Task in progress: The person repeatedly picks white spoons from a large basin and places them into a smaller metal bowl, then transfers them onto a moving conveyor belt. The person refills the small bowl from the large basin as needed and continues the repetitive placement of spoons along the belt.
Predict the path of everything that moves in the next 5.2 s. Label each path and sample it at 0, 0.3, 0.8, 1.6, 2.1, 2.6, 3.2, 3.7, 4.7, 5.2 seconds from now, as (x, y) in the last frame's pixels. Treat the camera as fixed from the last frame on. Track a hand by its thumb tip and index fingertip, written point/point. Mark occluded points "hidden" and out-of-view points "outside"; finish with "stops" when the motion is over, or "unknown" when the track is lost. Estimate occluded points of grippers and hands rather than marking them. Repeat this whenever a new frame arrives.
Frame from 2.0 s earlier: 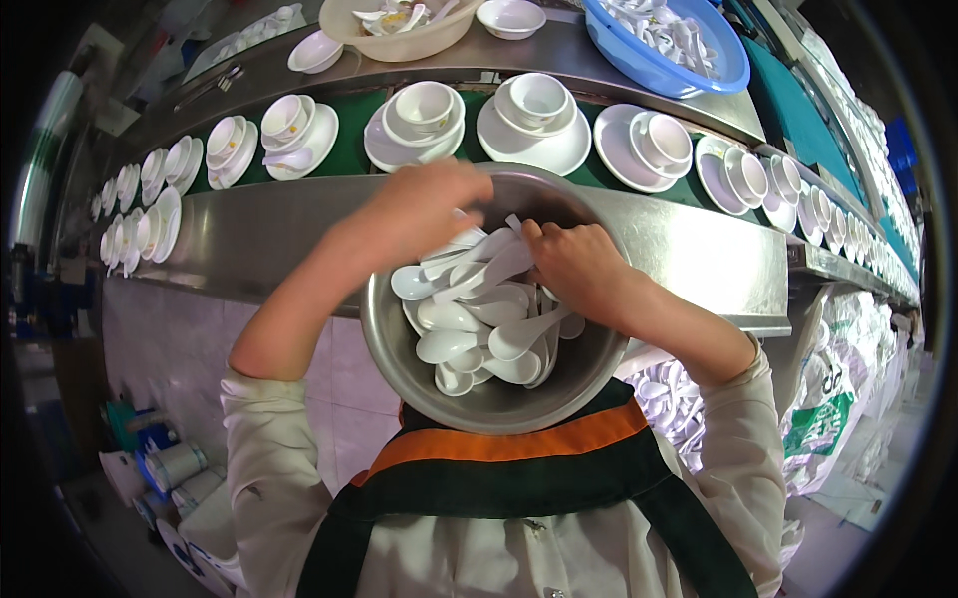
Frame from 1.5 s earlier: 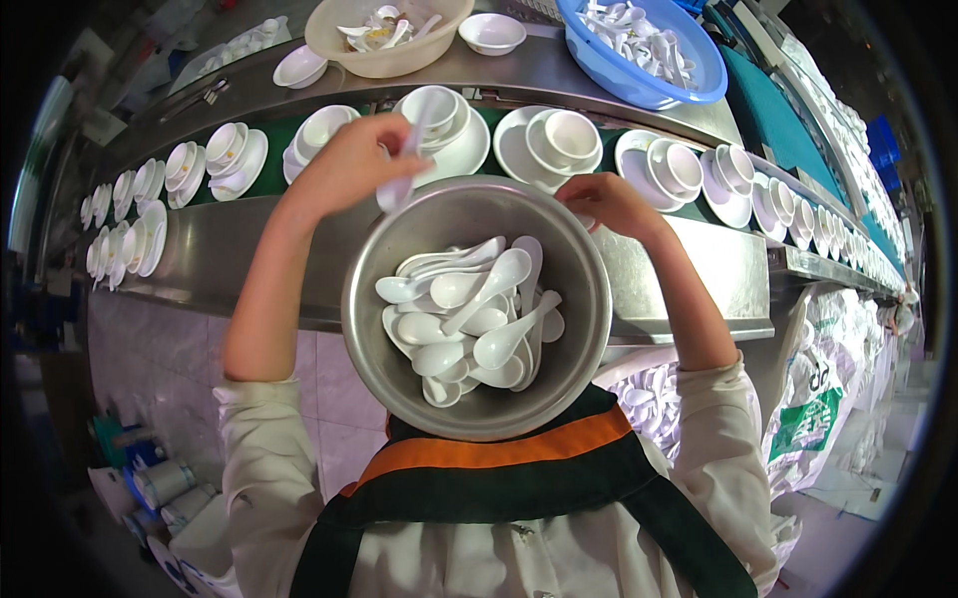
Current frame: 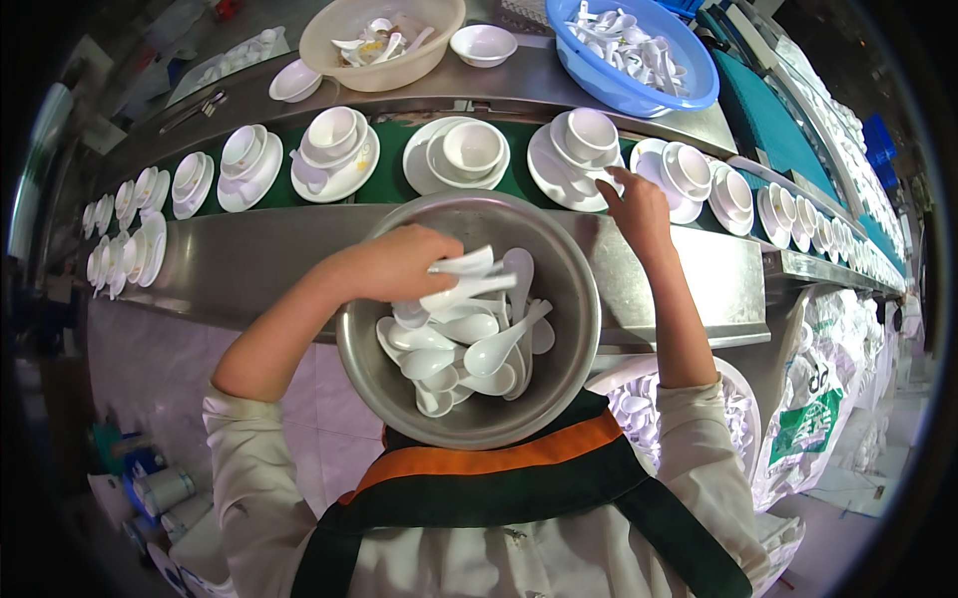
bunch of white spoons: (469, 278) (530, 242) (388, 154) (658, 170) (649, 167) (691, 148) (782, 193) hidden hidden hidden
white spoon: hidden hidden hidden hidden (668, 281) (668, 281) (729, 222) hidden hidden hidden
white spoon: hidden hidden hidden hidden hidden hidden hidden (818, 212) (816, 239) hidden
white spoon: hidden hidden (468, 274) (468, 274) (468, 274) (468, 274) (468, 274) (468, 274) (799, 272) (838, 251)
left hand: (448, 286)/(448, 273) (538, 262)/(535, 245) (378, 158)/(364, 155) (663, 162)/(659, 173) (655, 173)/(644, 173) (687, 152)/(674, 159) (783, 182)/(777, 189) (820, 244)/(813, 243) (812, 275)/(810, 269) (854, 251)/(849, 250)
right hand: (602, 186)/(607, 175) (592, 258)/(580, 223) (693, 203)/(697, 204) (684, 281)/(678, 270) (765, 225)/(763, 217) (779, 264)/(774, 254) (793, 233)/(789, 235) (822, 228)/(817, 223) (815, 246)/(816, 243) (847, 262)/(840, 254)

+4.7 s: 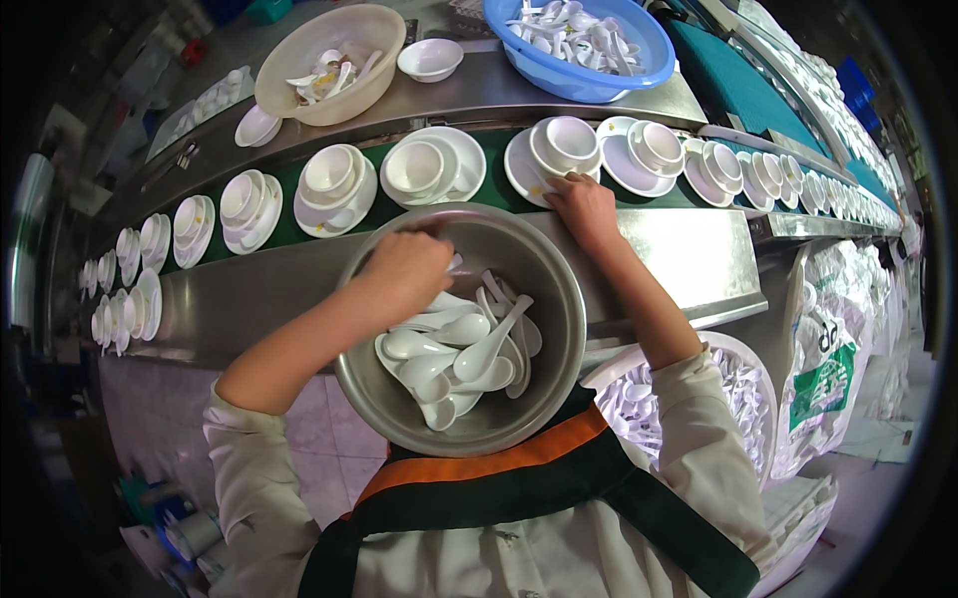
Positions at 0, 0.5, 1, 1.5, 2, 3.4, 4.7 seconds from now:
white spoon: (446, 269) (577, 191) (626, 178) (635, 179) (647, 182) hidden hidden
white spoon: (461, 329) (461, 329) (575, 315) (665, 166) (676, 190) hidden hidden
left hand: (444, 273)/(437, 261) (589, 173)/(580, 175) (609, 326)/(606, 307) (705, 188)/(694, 175) (676, 279)/(676, 269) (727, 157)/(718, 162) (831, 209)/(826, 205)
right hand: (546, 199)/(557, 191) (602, 208)/(588, 196) (628, 182)/(634, 178) (713, 205)/(701, 196) (702, 196)/(703, 186) (790, 209)/(790, 199) (819, 205)/(815, 201)

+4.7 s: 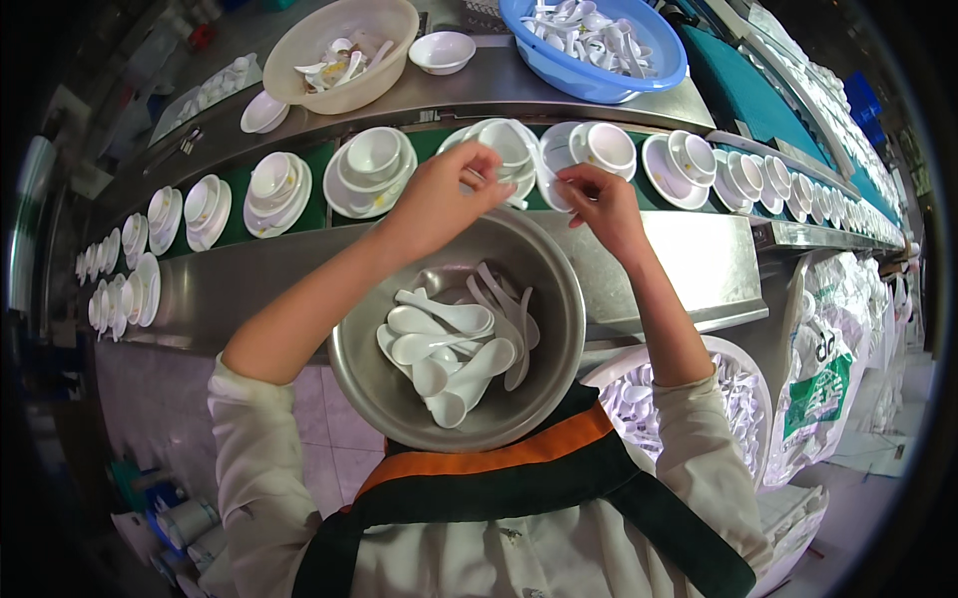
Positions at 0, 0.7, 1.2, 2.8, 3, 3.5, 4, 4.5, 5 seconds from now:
white spoon: (454, 315) (633, 262) (700, 257) hidden hidden hidden hidden hidden hidden
white spoon: hidden (621, 240) (689, 185) hidden hidden hidden hidden hidden hidden
white spoon: hidden hidden hidden (705, 169) (691, 155) (678, 160) (772, 183) (758, 182) hidden
left hand: (511, 195)/(506, 186) (606, 263)/(591, 256) (675, 248)/(661, 252) (704, 172)/(696, 184) (688, 161)/(683, 173) (680, 167)/(670, 179) (772, 190)/(769, 193) (762, 187)/(754, 195) (818, 277)/(820, 258)
right hand: (561, 188)/(558, 181) (645, 254)/(640, 226) (703, 195)/(697, 189) (777, 210)/(771, 205) (782, 207)/(780, 195) (803, 302)/(797, 289) (813, 290)/(811, 286) (809, 215)/(810, 212) (826, 279)/(824, 273)

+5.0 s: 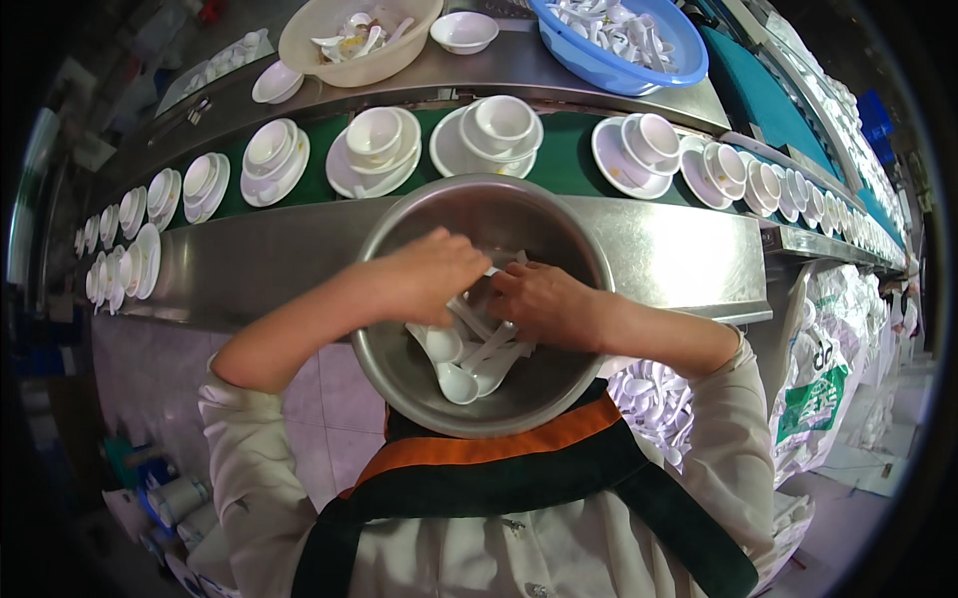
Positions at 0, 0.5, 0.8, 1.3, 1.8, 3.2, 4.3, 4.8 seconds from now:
white spoon: hidden (554, 295) (630, 192) (668, 197) (661, 187) hidden hidden hidden
white spoon: hidden (583, 262) (655, 190) (689, 197) (717, 156) hidden hidden hidden
white spoon: (542, 301) (542, 301) (542, 301) (542, 301) (542, 301) (717, 247) hidden hidden
white spoon: hidden hidden (560, 309) (560, 309) (560, 309) (560, 309) (670, 188) hidden
white spoon: hidden hidden hidden hidden hidden hidden (646, 308) (697, 334)
left hand: (448, 311)/(481, 269) (575, 278)/(573, 270) (656, 156)/(648, 159) (690, 163)/(686, 172) (681, 145)/(678, 156) (705, 233)/(691, 228) (675, 249)/(677, 215) (675, 348)/(679, 332)
right hand: (517, 317)/(502, 303) (630, 186)/(636, 188) (677, 190)/(666, 189) (699, 190)/(695, 186) (727, 178)/(726, 169) (722, 237)/(718, 222) (729, 207)/(721, 202) (735, 250)/(729, 229)

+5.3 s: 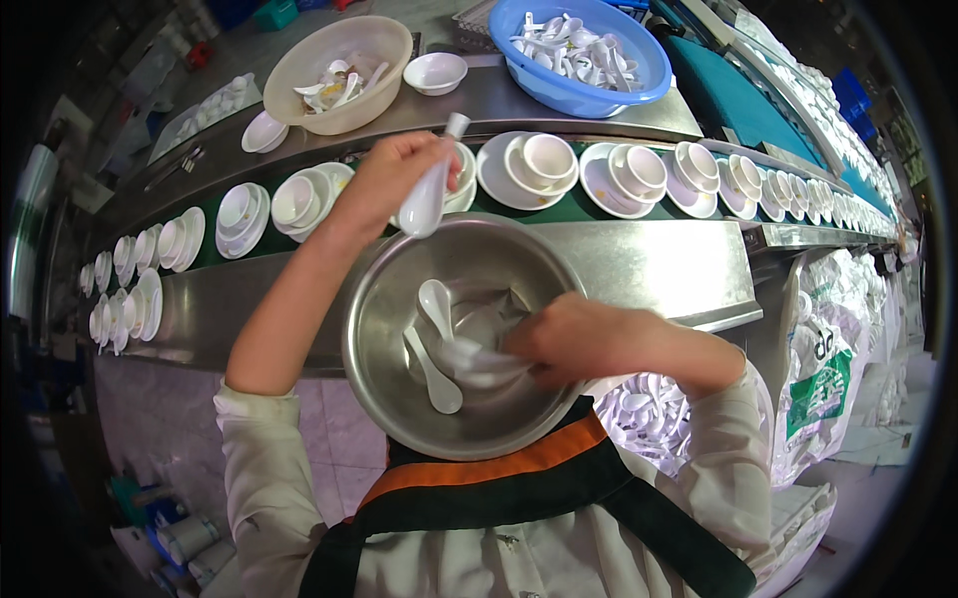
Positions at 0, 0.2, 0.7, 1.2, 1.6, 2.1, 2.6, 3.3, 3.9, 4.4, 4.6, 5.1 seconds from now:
metal bowl: (467, 336) (467, 336) (467, 336) (467, 336) (467, 336) (467, 336) (467, 336) (467, 336) (605, 303) (695, 324) (719, 358) (695, 371)
white spoon: (428, 187) (463, 160) hidden hidden hidden hidden hidden hidden hidden hidden hidden hidden
bunch of white spoons: (482, 360) (595, 197) (644, 173) (698, 173) (733, 196) (756, 206) hidden hidden hidden hidden hidden hidden
white spoon: (436, 378) (436, 378) (436, 378) (436, 378) (537, 367) (655, 233) hidden hidden hidden hidden hidden hidden
white spoon: (437, 309) (437, 309) (437, 309) (437, 309) (554, 328) (614, 243) (684, 214) hidden hidden hidden hidden hidden
left hand: (459, 151)/(464, 173) (465, 142)/(470, 151) (469, 176)/(467, 169) (602, 332)/(636, 275) (623, 335)/(631, 315) (739, 249)/(725, 257) (786, 200)/(778, 208) (717, 240)/(694, 230) (751, 312)/(738, 305) (781, 376)/(801, 348) (788, 392)/(805, 364) (785, 399)/(771, 400)
right hand: (543, 368)/(538, 350) (617, 246)/(619, 230) (656, 195)/(659, 191) (706, 195)/(708, 197) (723, 200)/(727, 195) (765, 249)/(766, 229) (776, 218)/(770, 208) (787, 235)/(782, 226) (797, 368)/(787, 358) (770, 465)/(766, 468) (806, 435)/(808, 438) (826, 383)/(823, 384)

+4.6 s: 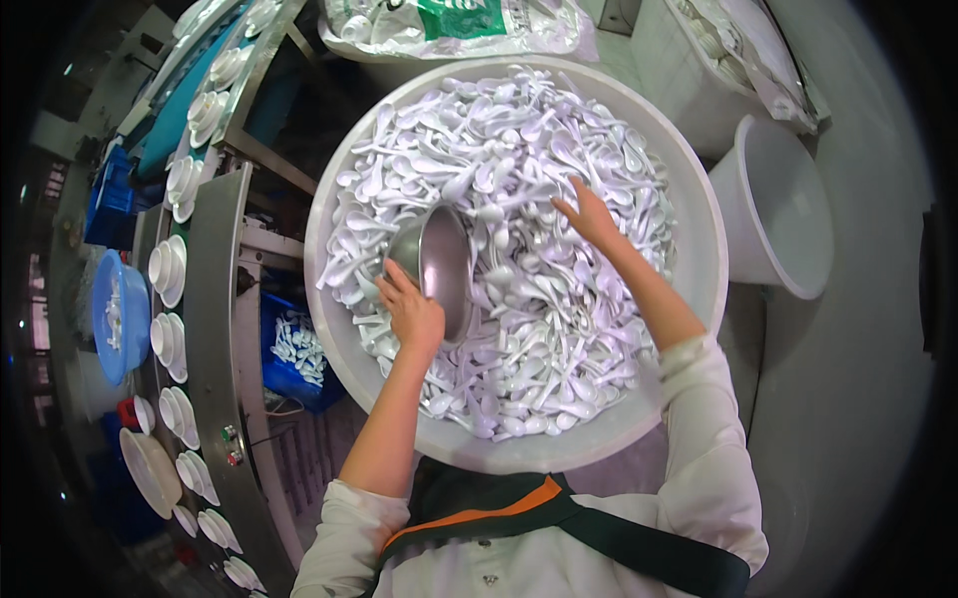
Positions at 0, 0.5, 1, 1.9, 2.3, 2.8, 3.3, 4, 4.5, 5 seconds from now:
metal bowl: (431, 277) (434, 284) (432, 284) (260, 414) (238, 523) (227, 534) stops
white spoon: hidden hidden hidden (120, 211) (198, 447) (209, 524) (209, 524) hidden hidden hidden
white spoon: hidden hidden hidden hidden (213, 462) (210, 489) (205, 418) (225, 473) (225, 473) hidden
white spoon: hidden hidden hidden hidden hidden hidden hidden (178, 427) (200, 471) hidden
white spoon: hidden hidden hidden hidden hidden hidden hidden hidden (214, 508) (187, 518)
white spoon: hidden hidden hidden hidden hidden hidden hidden hidden (209, 490) (184, 479)
left hand: (423, 306)/(382, 268) (419, 338)/(427, 341) (410, 326)/(408, 316) (284, 470)/(287, 472) (275, 561)/(278, 555) (244, 540)/(232, 538) (225, 549)/(225, 549) (230, 534)/(227, 539) (211, 510)/(210, 495) (187, 523)/(183, 517)
right hand: (553, 204)/(572, 178) (482, 122)/(494, 114) (445, 295)/(437, 274) (196, 118)/(210, 102) (192, 433)/(198, 431) (197, 491)/(199, 484) (196, 417)/(192, 414) (161, 406)/(160, 404) (197, 457)/(197, 452) (174, 456)/(169, 454)

